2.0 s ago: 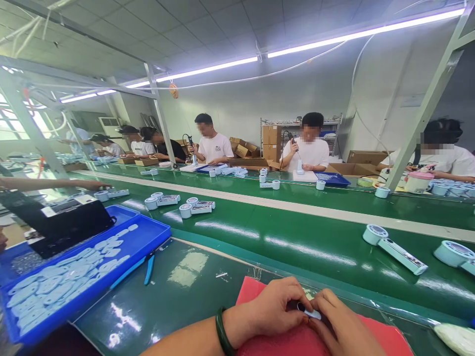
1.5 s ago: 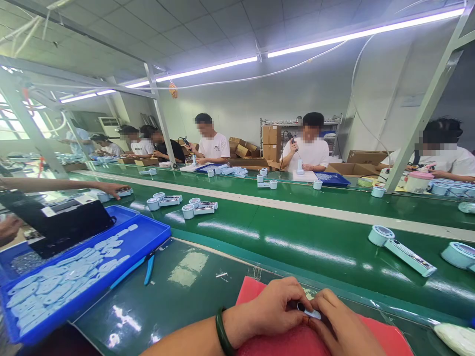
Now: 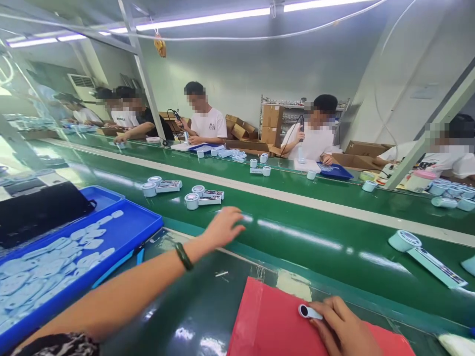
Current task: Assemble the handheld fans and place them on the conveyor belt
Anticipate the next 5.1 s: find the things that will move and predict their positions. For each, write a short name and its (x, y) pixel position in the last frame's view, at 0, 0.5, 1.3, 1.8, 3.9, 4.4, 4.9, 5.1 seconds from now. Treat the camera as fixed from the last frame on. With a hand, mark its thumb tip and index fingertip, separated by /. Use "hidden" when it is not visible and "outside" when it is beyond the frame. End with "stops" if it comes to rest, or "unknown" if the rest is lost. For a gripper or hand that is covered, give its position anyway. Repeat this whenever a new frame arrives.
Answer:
light blue handheld fan body: (203, 201) (210, 199) outside outside hidden (334, 241) stops
light blue handheld fan body: (209, 193) (209, 193) (209, 193) (209, 193) hidden (296, 315) (292, 326) (296, 332)
small light blue cover with dark oval: (310, 312) (307, 309) (315, 340) outside hidden hidden hidden hidden
left hand: (242, 227)/(244, 221) (207, 206)/(206, 199) outside/(317, 336) outside unknown
right hand: (313, 318)/(306, 310) (313, 317)/(305, 307) (324, 355)/(320, 346) outside/(320, 343) outside outside outside outside

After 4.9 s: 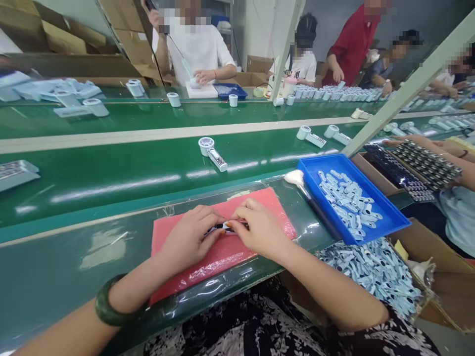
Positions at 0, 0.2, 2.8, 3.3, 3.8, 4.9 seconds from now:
light blue handheld fan body: (217, 228) (216, 229) (214, 153) stops
light blue handheld fan body: (16, 178) (16, 178) hidden hidden (146, 193) (213, 232)
small light blue cover with dark oval: hidden hidden hidden (280, 197) (259, 212) (226, 228)
right hand: (232, 222)/(232, 227) (230, 226)/(231, 229) (324, 186)/(324, 187) (284, 203)/(283, 203) (264, 213)/(260, 211) (224, 230)/(223, 222)

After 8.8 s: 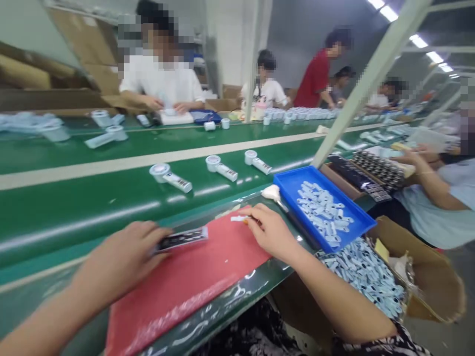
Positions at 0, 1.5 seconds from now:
light blue handheld fan body: (172, 241) (191, 288)
small light blue cover with dark oval: (240, 219) (208, 278)
left hand: (172, 255)/(175, 247) (200, 289)/(207, 276)
right hand: (249, 221)/(237, 217) (208, 285)/(198, 271)

